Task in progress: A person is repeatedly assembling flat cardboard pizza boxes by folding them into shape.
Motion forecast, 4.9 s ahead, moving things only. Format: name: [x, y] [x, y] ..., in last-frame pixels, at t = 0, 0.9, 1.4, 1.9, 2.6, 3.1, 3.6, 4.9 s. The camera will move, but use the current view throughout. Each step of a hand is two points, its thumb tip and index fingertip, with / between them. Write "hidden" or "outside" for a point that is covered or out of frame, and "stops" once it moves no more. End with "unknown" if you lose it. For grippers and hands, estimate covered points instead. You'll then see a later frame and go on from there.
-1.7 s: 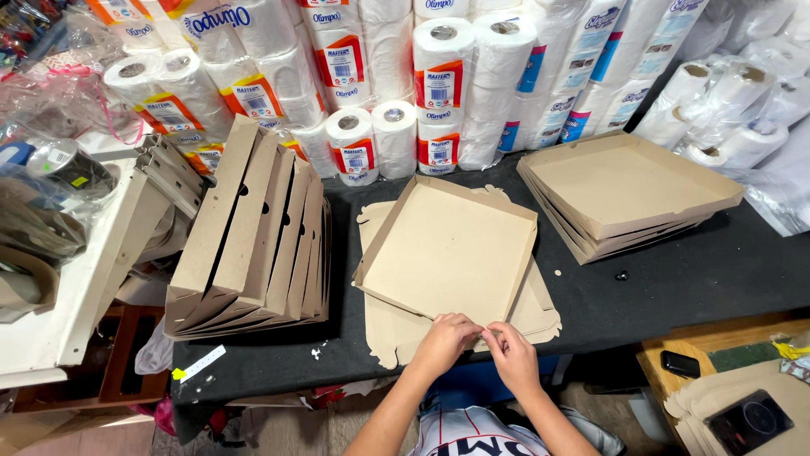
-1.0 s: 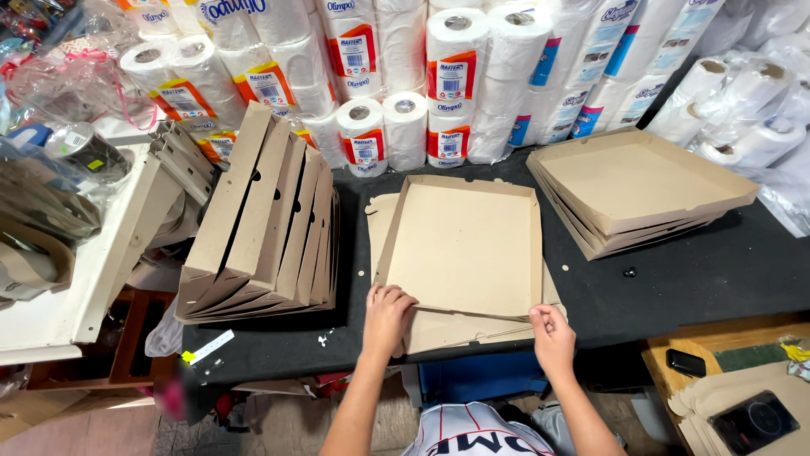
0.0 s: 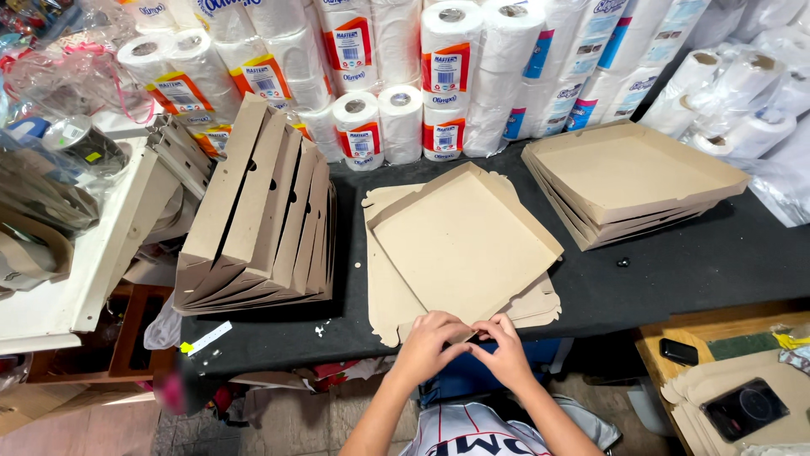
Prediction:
brown cardboard pizza box tray: [463, 247] [470, 245] [472, 245] [471, 243] [464, 240] [461, 242] [464, 244] [636, 179]
left hand: [471, 348]/[470, 333] [466, 325]/[469, 325] [470, 327]/[475, 326] [469, 323]/[476, 322] [475, 324]/[481, 323] [470, 326]/[476, 323] [392, 273]/[365, 250] [517, 170]/[504, 151]
right hand: [467, 344]/[470, 328] [482, 344]/[482, 346] [480, 334]/[485, 340] [477, 331]/[474, 323] [480, 329]/[481, 317] [491, 324]/[485, 315] [486, 337]/[504, 311] [608, 263]/[657, 230]

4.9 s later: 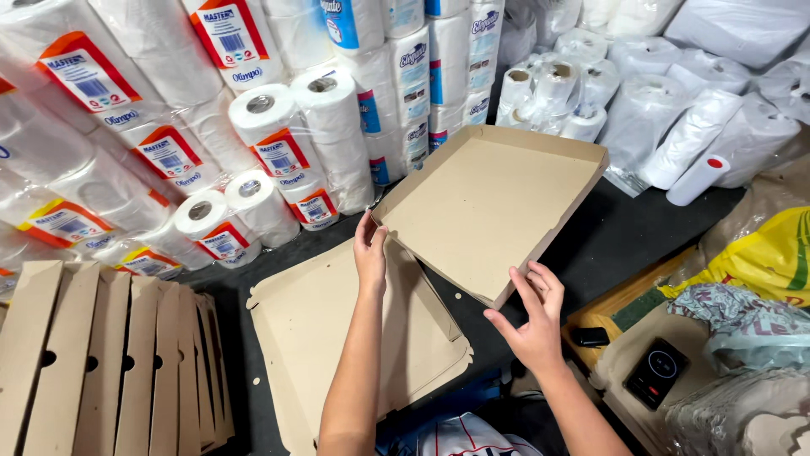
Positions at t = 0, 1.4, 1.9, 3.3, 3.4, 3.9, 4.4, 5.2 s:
brown cardboard pizza box tray: [491, 209] [492, 182] stops
brown cardboard pizza box tray with dark specks: [348, 336] [348, 336] [348, 336] [349, 329] [349, 330] [349, 325] [350, 324] [326, 275]
left hand: [385, 229]/[369, 212] [413, 205]/[406, 196] [400, 280]/[394, 265] [301, 395]/[279, 383] [295, 396]/[275, 387] [258, 395]/[256, 395] [256, 384]/[244, 381] [264, 395]/[225, 362]
right hand: [486, 310]/[513, 269] [479, 242]/[492, 211] [459, 275]/[466, 250] [405, 325]/[415, 304] [413, 322]/[422, 299] [418, 327]/[414, 296] [419, 303]/[420, 288] [417, 317]/[416, 274]

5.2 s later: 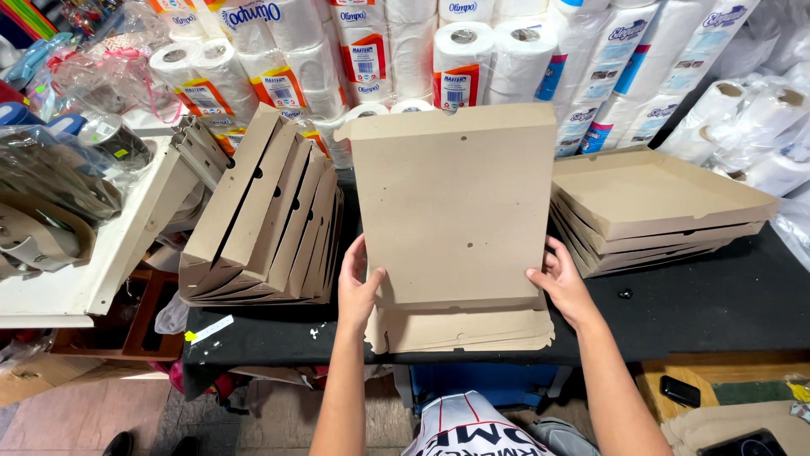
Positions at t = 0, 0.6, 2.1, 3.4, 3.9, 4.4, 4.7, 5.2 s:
brown cardboard pizza box tray with dark specks: [456, 209] [463, 253] [467, 257] [460, 254] [435, 252] [440, 246] stops
left hand: [385, 273]/[366, 234] [410, 304]/[368, 252] [494, 319]/[491, 320] [421, 335]/[428, 336] [456, 336]/[470, 336] [482, 328]/[484, 328] [478, 327]/[489, 326] [472, 324]/[490, 324]
right hand: [528, 276]/[541, 239] [545, 262]/[556, 237] [538, 321]/[556, 312] [543, 289]/[559, 277] [478, 322]/[483, 305] [492, 331]/[497, 328] [485, 328]/[490, 313] [485, 327]/[485, 314]

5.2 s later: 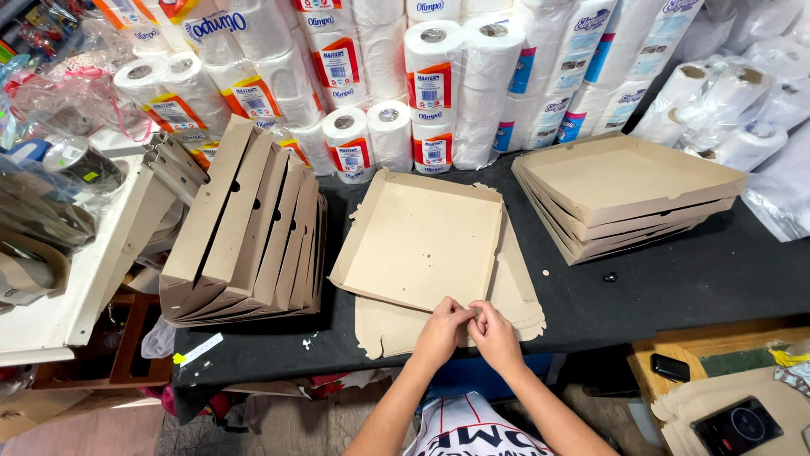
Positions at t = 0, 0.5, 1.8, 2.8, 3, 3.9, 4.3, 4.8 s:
brown cardboard pizza box tray with dark specks: [421, 242] [421, 241] [449, 243] [455, 244] [455, 243] [426, 252] [422, 260] [420, 259]
left hand: [459, 319]/[477, 318] [456, 315]/[460, 314] [459, 334]/[457, 331] [462, 328]/[466, 319] [457, 323]/[458, 320] [473, 322]/[476, 319] [482, 318]/[483, 317] [482, 317]/[485, 314]
right hand: [473, 322]/[472, 309] [474, 315]/[475, 304] [481, 316]/[474, 298] [477, 331]/[484, 332] [473, 327]/[479, 321] [489, 318]/[493, 306] [489, 317]/[489, 308] [492, 312]/[494, 302]

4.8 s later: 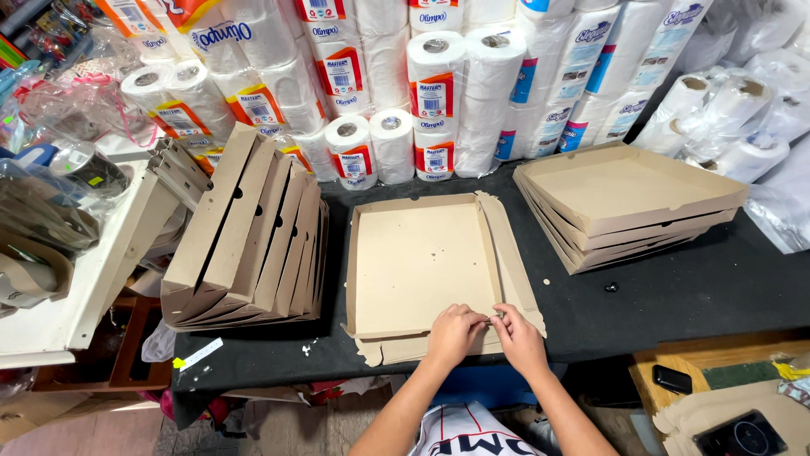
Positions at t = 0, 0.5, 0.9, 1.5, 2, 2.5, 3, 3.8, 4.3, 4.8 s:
brown cardboard pizza box tray with dark specks: [420, 265] [436, 265] [437, 265] [442, 258] [444, 253] [444, 252] [444, 252] [421, 270] [425, 277] [435, 272]
left hand: [482, 324]/[485, 321] [444, 339]/[447, 331] [399, 360]/[427, 348] [452, 347]/[463, 346] [463, 332]/[463, 329] [459, 331]/[462, 329] [450, 333]/[464, 329] [469, 330]/[475, 331] [477, 333]/[486, 331] [443, 357]/[445, 345]
right hand: [492, 318]/[494, 309] [525, 299]/[519, 293] [520, 291]/[523, 274] [475, 332]/[479, 327] [476, 338]/[475, 336] [466, 334]/[469, 333] [465, 332]/[465, 334] [491, 325]/[491, 314] [505, 315]/[502, 304] [527, 299]/[530, 296]

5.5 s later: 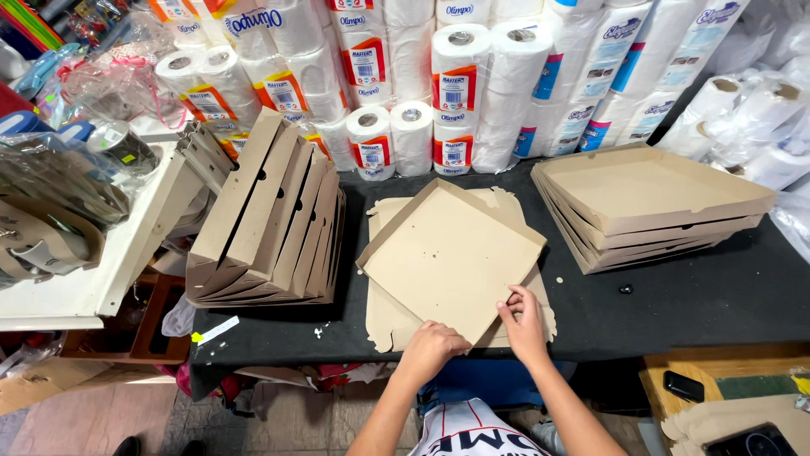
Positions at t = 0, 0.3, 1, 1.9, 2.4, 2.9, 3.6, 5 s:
brown cardboard pizza box tray with dark specks: [452, 260] [452, 258] [502, 245] [711, 191] [699, 188] [664, 182] [652, 180] [652, 180]
left hand: [461, 351]/[467, 351] [482, 345]/[483, 349] [502, 316]/[512, 318] [625, 270]/[629, 236] [634, 226]/[621, 199] [622, 225]/[604, 190] [483, 267]/[470, 239] [412, 307]/[384, 288]
right hand: [500, 302]/[509, 287] [503, 314]/[520, 287] [575, 296]/[600, 264] [712, 254]/[794, 249] [685, 235]/[745, 212] [639, 235]/[671, 211] [561, 263]/[583, 236] [498, 288]/[522, 271]

